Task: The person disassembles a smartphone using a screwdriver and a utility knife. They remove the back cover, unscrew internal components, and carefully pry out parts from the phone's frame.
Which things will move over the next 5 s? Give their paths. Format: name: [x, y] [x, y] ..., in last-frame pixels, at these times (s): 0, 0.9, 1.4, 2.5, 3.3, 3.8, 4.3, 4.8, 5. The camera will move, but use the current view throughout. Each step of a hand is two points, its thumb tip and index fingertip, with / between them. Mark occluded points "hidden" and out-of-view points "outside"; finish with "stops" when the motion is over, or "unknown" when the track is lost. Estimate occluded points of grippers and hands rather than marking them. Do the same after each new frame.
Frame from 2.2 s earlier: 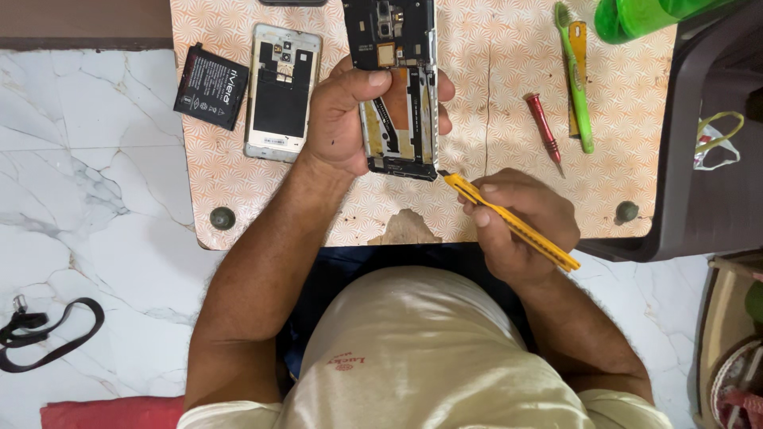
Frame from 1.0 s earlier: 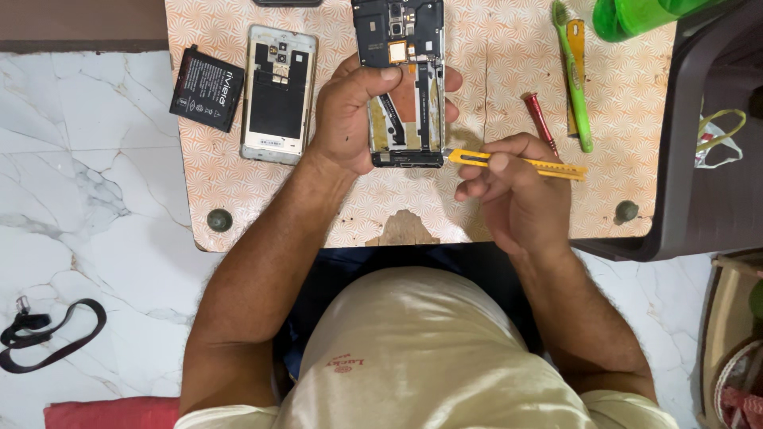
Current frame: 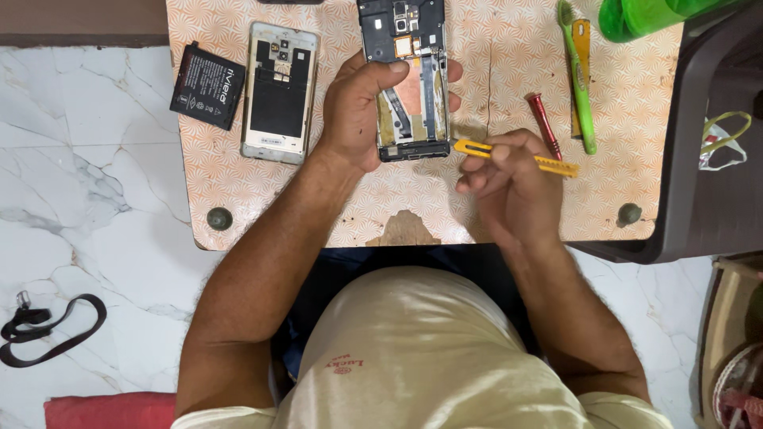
opened smartphone chassis: [408, 74] [407, 71] [394, 71] [405, 82] [413, 85] [404, 78] [396, 74] [387, 70] [381, 69]
yellow utility knife: [515, 158] [488, 149] [504, 186] [456, 207] [467, 202] [482, 192] [471, 197] [462, 196] [447, 199]
small black speaker module: [415, 150] [416, 146] [413, 134] [422, 134] [424, 138] [428, 136] [428, 129] [428, 120] [425, 114]
left hand: [401, 70]/[437, 46] [397, 66]/[428, 37] [382, 55]/[422, 35] [391, 62]/[428, 56] [401, 61]/[432, 72] [392, 60]/[408, 51] [395, 63]/[391, 39] [403, 64]/[385, 36] [402, 69]/[357, 30]
right hand: [504, 150]/[498, 147] [494, 141]/[476, 139] [481, 172]/[484, 161] [427, 188]/[429, 180] [436, 182]/[440, 174] [445, 180]/[458, 164] [433, 179]/[453, 166] [434, 171]/[443, 163] [429, 173]/[430, 165]

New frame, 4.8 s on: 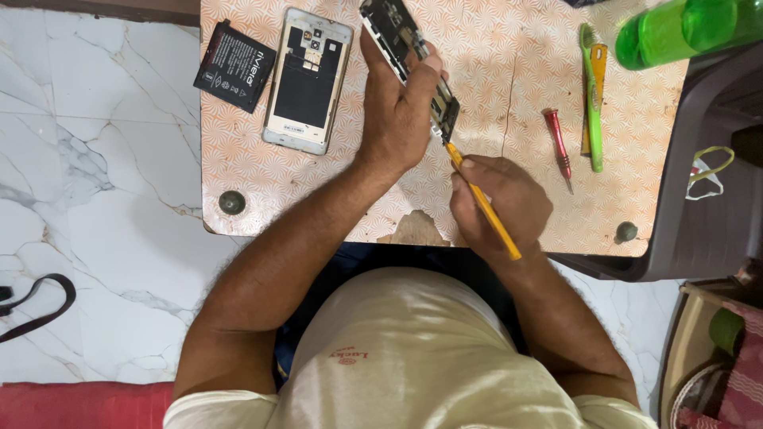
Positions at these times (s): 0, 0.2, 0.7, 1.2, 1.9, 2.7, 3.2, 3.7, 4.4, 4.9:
opened smartphone chassis: [414, 67] [407, 64] [406, 66] [406, 70] [404, 77] [429, 88] [432, 90] stops
yellow utility knife: [483, 199] [469, 201] [468, 192] [468, 194] [469, 205] [496, 210] [498, 211] [481, 217] [505, 210] [506, 212]
small black speaker module: [449, 120] [447, 114] [449, 109] [450, 113] [450, 123] [439, 137] [441, 140] stops
left hand: [432, 62]/[414, 31] [430, 67]/[387, 22] [428, 71]/[405, 43] [423, 73]/[400, 47] [409, 69]/[415, 56] [420, 61]/[449, 63] [424, 63]/[451, 65] [423, 63]/[453, 71] stops
right hand: [455, 172]/[468, 165] [451, 174]/[457, 165] [453, 166]/[461, 156] [454, 165]/[460, 166] [455, 175]/[464, 175] [463, 186]/[472, 177] [466, 190]/[473, 179] [455, 193]/[461, 193] [468, 187]/[479, 180] [472, 193]/[478, 183]

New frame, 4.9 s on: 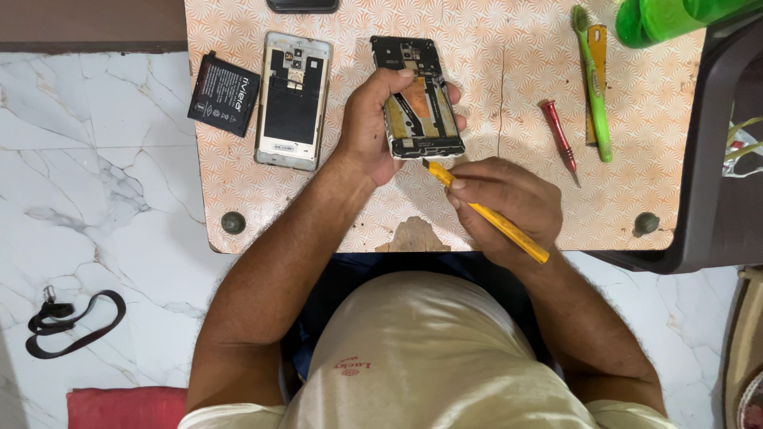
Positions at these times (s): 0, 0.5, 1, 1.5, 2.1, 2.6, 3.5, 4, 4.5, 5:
yellow utility knife: [486, 211] [485, 210] [473, 215] [458, 216] [453, 216] [451, 212] [488, 179] [479, 175] [489, 164] [498, 160]
left hand: [402, 71]/[439, 75] [404, 75]/[439, 79] [403, 79]/[436, 79] [401, 78]/[437, 80] [402, 79]/[437, 80] [400, 77]/[432, 81] [404, 76]/[436, 80] [409, 81]/[442, 89] [407, 79]/[441, 85] [407, 79]/[446, 92]
right hand: [452, 194]/[454, 184] [448, 191]/[453, 183] [443, 190]/[442, 187] [435, 203]/[433, 193] [431, 197]/[430, 194] [430, 192]/[428, 191] [430, 174]/[454, 154] [427, 165]/[440, 153] [448, 146]/[454, 141] [454, 145]/[462, 141]

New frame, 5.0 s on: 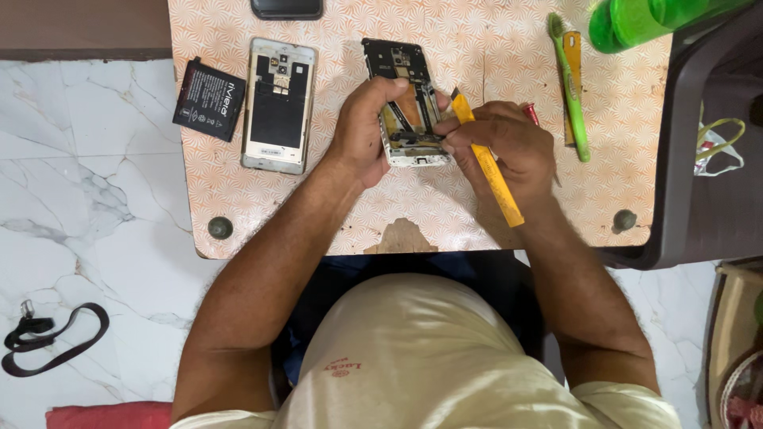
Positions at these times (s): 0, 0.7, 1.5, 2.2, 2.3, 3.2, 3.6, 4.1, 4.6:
opened smartphone chassis: [407, 101] [412, 100] [415, 131] [426, 136] stops
yellow utility knife: [486, 158] [516, 172] [503, 189] [485, 182] [478, 186] [463, 179] stops
small black speaker module: [420, 143] [426, 156] [410, 185] [421, 195] stops
left hand: [397, 81]/[435, 94] [404, 90]/[433, 83] [402, 133]/[381, 98] [421, 211]/[423, 183] [421, 207]/[424, 182] [420, 207]/[424, 178] [420, 204]/[422, 179] [421, 207]/[422, 183] [417, 209]/[424, 187]
right hand: [443, 144]/[451, 140] [466, 164]/[486, 146] [485, 180]/[487, 168] [465, 175]/[465, 164] [457, 183]/[460, 169] [436, 183]/[448, 160] stops

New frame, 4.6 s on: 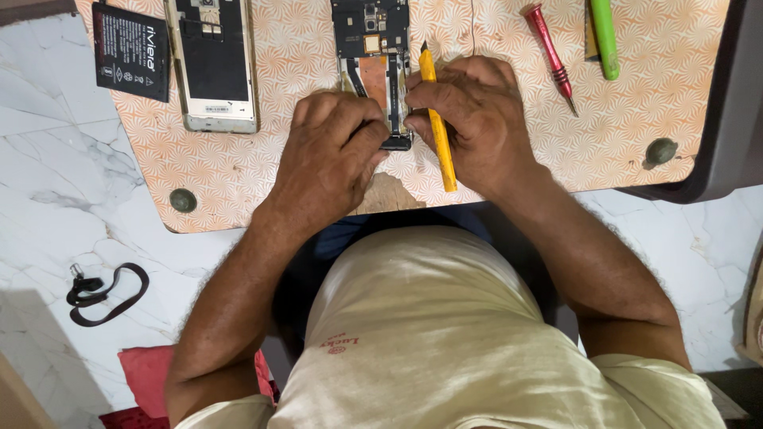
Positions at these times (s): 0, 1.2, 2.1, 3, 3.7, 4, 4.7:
yellow utility knife: [438, 118] [440, 120] [436, 119] [439, 118] [437, 118] [437, 119] [452, 179]
small black speaker module: [386, 143] [383, 152] [380, 155] [371, 160] [362, 169] [362, 172] [358, 163]
left hand: [386, 160]/[386, 133] [376, 164]/[381, 152] [372, 163]/[377, 157] [362, 170]/[367, 164] [355, 178]/[358, 173] [351, 181]/[355, 174] [350, 182]/[342, 181]
right hand: [407, 124]/[412, 95] [407, 127]/[414, 99] [394, 143]/[414, 99] [397, 141]/[419, 101] [396, 142]/[419, 103] [396, 143]/[418, 103] [396, 190]/[412, 156]

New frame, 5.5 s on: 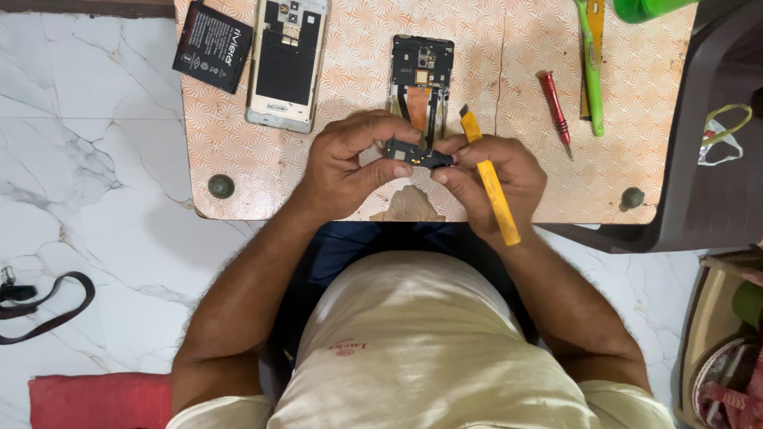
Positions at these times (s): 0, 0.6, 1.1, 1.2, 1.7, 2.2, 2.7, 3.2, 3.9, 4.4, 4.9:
yellow utility knife: [490, 178] [483, 157] [491, 145] [491, 144] [495, 140] [508, 213] [480, 182] [516, 229] [503, 183] stops
small black speaker module: [418, 155] [411, 149] [412, 150] [412, 150] [413, 153] [414, 160] [415, 162] [408, 153] [332, 118] hidden hidden
left hand: [413, 173]/[414, 139] [409, 161]/[412, 139] [406, 162]/[411, 137] [405, 162]/[411, 137] [406, 165]/[410, 138] [410, 170]/[414, 149] [414, 173]/[417, 149] [404, 162]/[407, 139] [330, 115]/[330, 111] [282, 68]/[273, 39] [258, 57]/[261, 47]
right hand: [441, 176]/[465, 155] [434, 161]/[452, 136] [444, 147]/[460, 130] [445, 148]/[462, 127] [454, 146]/[467, 122] [452, 204]/[477, 188] [433, 167]/[458, 161] [463, 232]/[486, 221] [458, 167]/[477, 166] [462, 159]/[482, 158] [466, 165]/[486, 157]

